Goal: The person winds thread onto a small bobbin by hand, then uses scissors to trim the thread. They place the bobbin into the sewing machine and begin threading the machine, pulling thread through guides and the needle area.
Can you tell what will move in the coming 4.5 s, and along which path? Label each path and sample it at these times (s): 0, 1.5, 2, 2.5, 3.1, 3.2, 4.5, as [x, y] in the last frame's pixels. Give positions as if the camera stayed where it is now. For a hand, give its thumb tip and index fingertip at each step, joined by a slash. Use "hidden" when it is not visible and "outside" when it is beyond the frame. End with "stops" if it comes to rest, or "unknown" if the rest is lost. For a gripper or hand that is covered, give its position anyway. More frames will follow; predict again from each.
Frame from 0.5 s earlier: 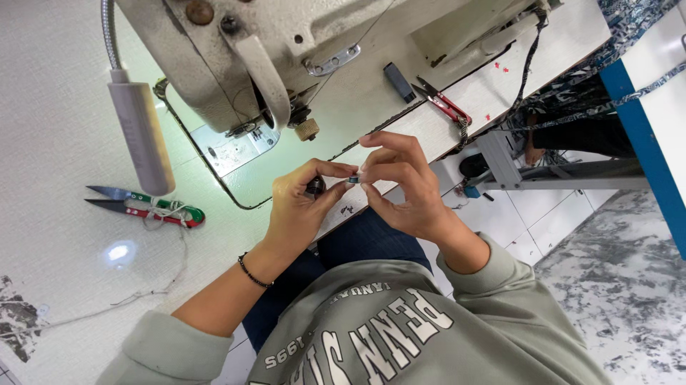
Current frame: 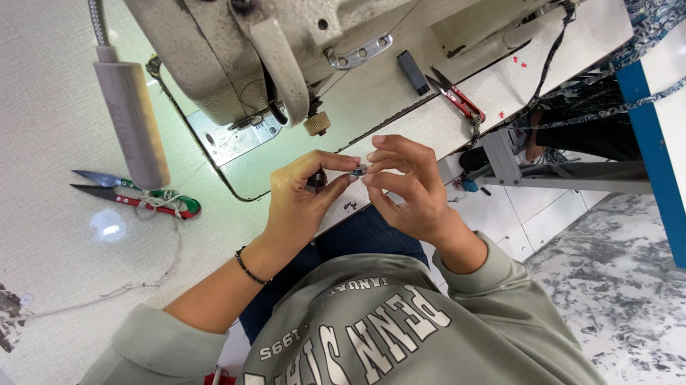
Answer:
small metal bobbin with teal thread: [358, 171] [357, 166] [353, 158] [349, 152] [336, 153] [335, 154] [354, 150]
dark metal bobbin case: [316, 180] [314, 167] [315, 164] [312, 158] [310, 157] [310, 156] [330, 157]
left hand: [352, 177]/[350, 166] [353, 173]/[351, 160] [350, 169]/[353, 150] [343, 162]/[340, 151] [337, 161]/[333, 154] [337, 162]/[333, 154] [332, 170]/[343, 128]
right hand: [366, 178]/[370, 173] [376, 163]/[387, 142] [363, 167]/[371, 160] [373, 149]/[381, 145] [370, 140]/[375, 140] [382, 136]/[386, 136] [358, 157]/[360, 144]

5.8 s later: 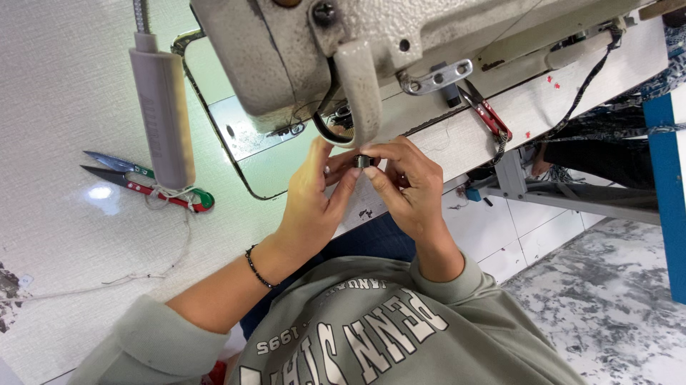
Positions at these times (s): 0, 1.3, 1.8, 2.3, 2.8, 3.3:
small metal bobbin with teal thread: [363, 163] [358, 166] [367, 177] [369, 174] [365, 163] hidden
dark metal bobbin case: [361, 161] [363, 164] [370, 176] [374, 172] [369, 161] [405, 221]
left hand: [357, 173]/[350, 133] [351, 167]/[355, 147] [362, 180]/[369, 163] [366, 178]/[373, 160] [363, 169]/[368, 150] [394, 231]/[399, 215]
right hand: [364, 170]/[366, 150] [387, 172]/[392, 168] [383, 170]/[389, 164] [412, 166]/[416, 166] [648, 157]/[646, 158] [401, 230]/[408, 203]

